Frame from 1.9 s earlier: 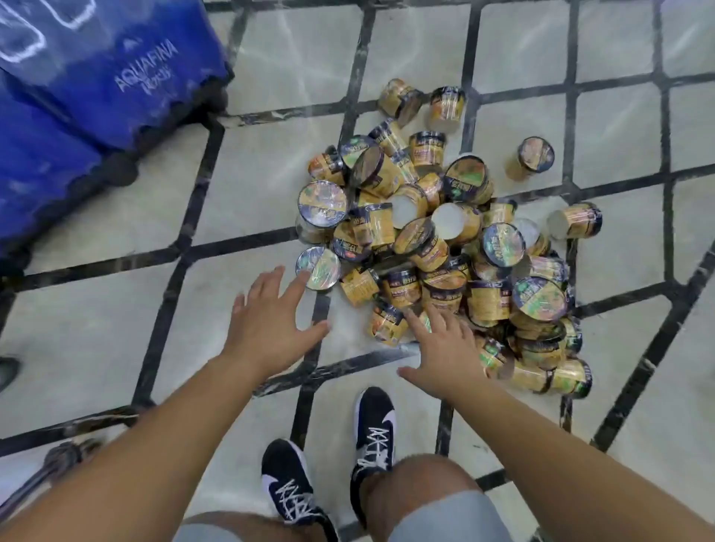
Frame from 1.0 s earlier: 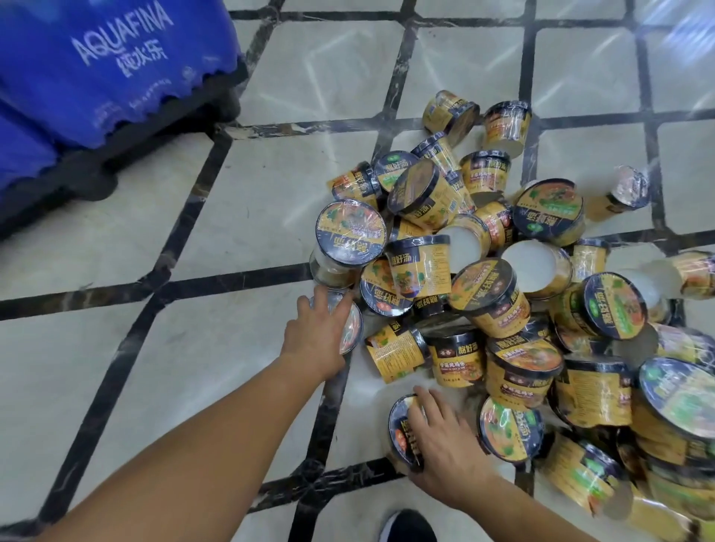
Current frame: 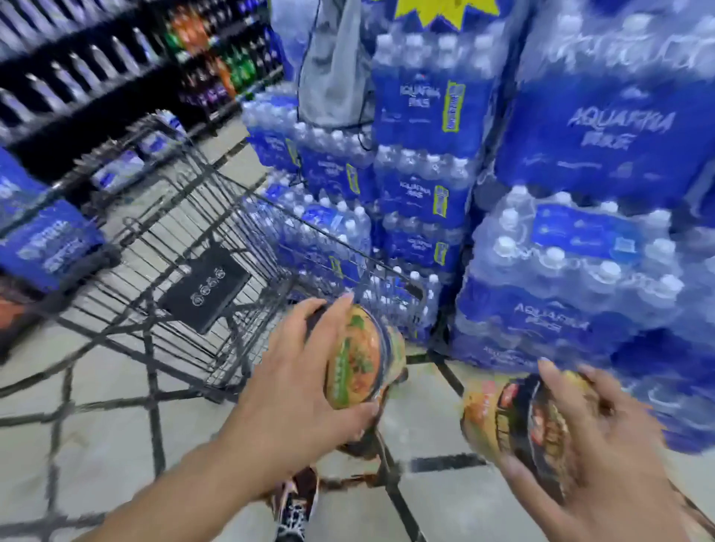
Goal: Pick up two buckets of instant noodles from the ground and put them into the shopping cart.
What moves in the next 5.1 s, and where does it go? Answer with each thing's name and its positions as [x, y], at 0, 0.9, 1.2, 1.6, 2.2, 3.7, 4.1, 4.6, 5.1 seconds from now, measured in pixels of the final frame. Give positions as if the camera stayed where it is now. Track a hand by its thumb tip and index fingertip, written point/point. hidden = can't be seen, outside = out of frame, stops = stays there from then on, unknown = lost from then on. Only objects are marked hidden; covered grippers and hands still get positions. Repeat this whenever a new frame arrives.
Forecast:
yellow instant noodle bucket: [360, 355] [228, 351] [228, 368] [211, 359] stops
yellow instant noodle bucket: [525, 430] [255, 295] [245, 308] [236, 319] [236, 325] stops
yellow instant noodle bucket: outside outside outside outside outside outside outside outside [285, 344]
yellow instant noodle bucket: outside outside outside outside outside outside outside outside [423, 411]
left hand: [382, 411]/[351, 290] [208, 358]/[229, 324] [200, 362]/[223, 339] [200, 332]/[207, 332] [332, 305]/[344, 290] outside outside outside [301, 385]/[295, 300]
right hand: [500, 449]/[538, 365] [238, 307]/[260, 272] [231, 325]/[248, 289] [239, 336]/[242, 310] [372, 340]/[382, 313] outside outside outside [390, 455]/[418, 362]

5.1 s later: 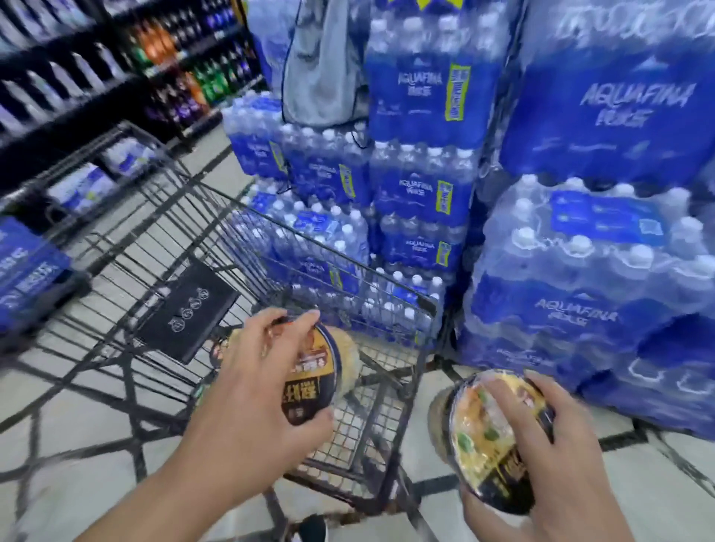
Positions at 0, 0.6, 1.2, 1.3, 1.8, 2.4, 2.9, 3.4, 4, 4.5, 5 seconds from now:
yellow instant noodle bucket: [307, 369] [214, 286] [265, 300] [257, 294] hidden hidden hidden hidden hidden hidden [361, 344]
yellow instant noodle bucket: [492, 438] [269, 321] [271, 311] [263, 302] [240, 283] hidden hidden hidden hidden hidden [248, 292]
yellow instant noodle bucket: outside outside outside outside outside outside outside outside outside outside [519, 413]
yellow instant noodle bucket: outside outside outside outside outside outside outside outside outside outside [710, 462]
left hand: [337, 421]/[319, 313] [225, 305]/[222, 263] [269, 316]/[267, 283] [252, 310]/[256, 282] [166, 297]/[176, 275] [592, 416]/[585, 353] outside outside outside outside [494, 467]/[497, 364]
right hand: [461, 502]/[479, 377] [251, 345]/[268, 294] [256, 329]/[268, 285] [248, 322]/[260, 279] [228, 304]/[239, 271] [655, 513]/[698, 489] outside outside outside outside [688, 521]/outside

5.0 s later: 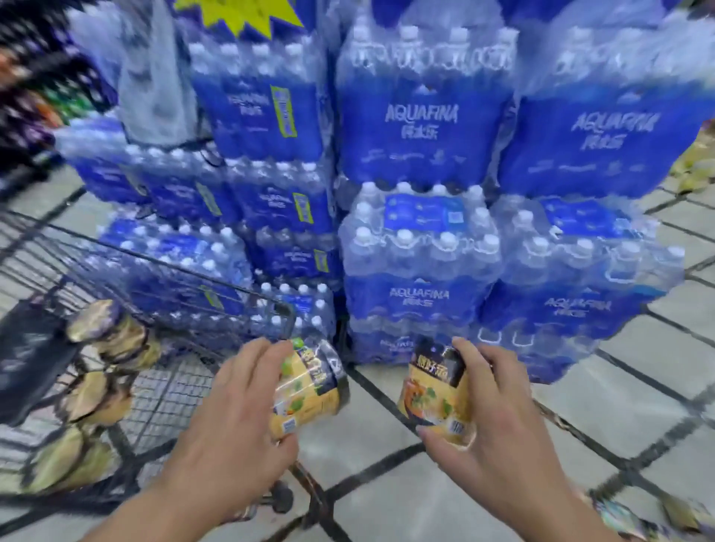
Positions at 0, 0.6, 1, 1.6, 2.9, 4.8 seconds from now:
yellow instant noodle bucket: [307, 386] outside outside outside [24, 375] [24, 375]
yellow instant noodle bucket: [438, 389] [66, 302] [62, 289] stops
left hand: [294, 441]/[292, 346] outside outside outside [56, 341]/[77, 306] outside
right hand: [424, 439]/[450, 346] [58, 339]/[59, 277] [74, 323]/[48, 290] outside [135, 341]/[162, 312] outside

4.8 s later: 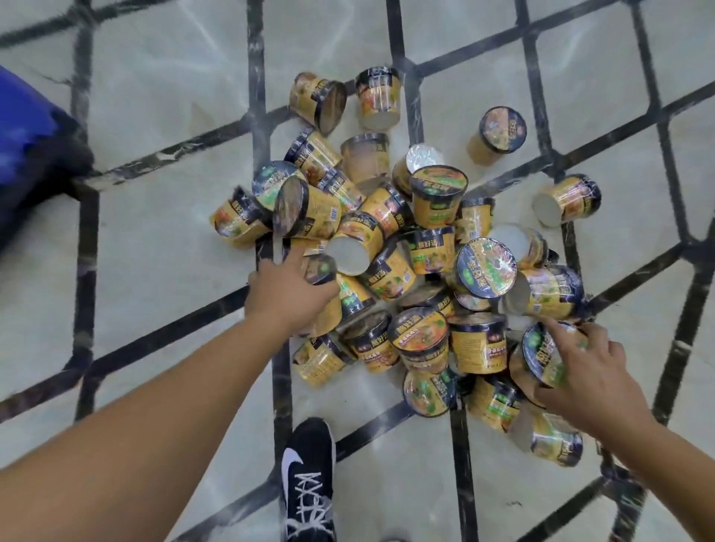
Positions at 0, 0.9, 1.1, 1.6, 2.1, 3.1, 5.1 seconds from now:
yellow instant noodle bucket: [324, 316] hidden hidden hidden hidden hidden [224, 345]
yellow instant noodle bucket: [478, 342] hidden hidden hidden hidden hidden [475, 373]

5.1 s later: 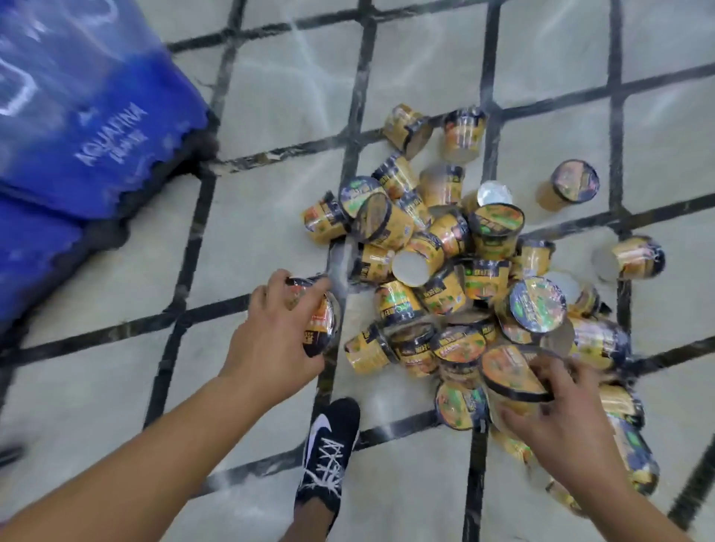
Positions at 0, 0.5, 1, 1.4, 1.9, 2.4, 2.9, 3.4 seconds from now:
yellow instant noodle bucket: [313, 316] outside outside hidden hidden hidden hidden hidden
yellow instant noodle bucket: [516, 382] outside hidden hidden hidden hidden hidden hidden

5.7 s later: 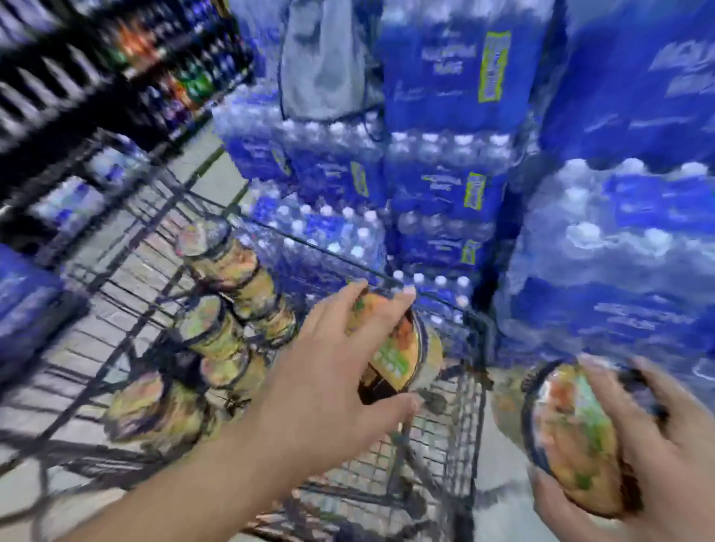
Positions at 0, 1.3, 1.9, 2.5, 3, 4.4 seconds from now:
yellow instant noodle bucket: [391, 344] [95, 334] hidden hidden hidden hidden
yellow instant noodle bucket: [581, 436] [104, 284] hidden hidden hidden hidden
left hand: [428, 399]/[417, 279] [114, 340]/[114, 302] [255, 330]/[272, 273] outside outside unknown
right hand: [557, 455]/[573, 384] [147, 312]/[139, 282] [367, 365]/[390, 313] unknown

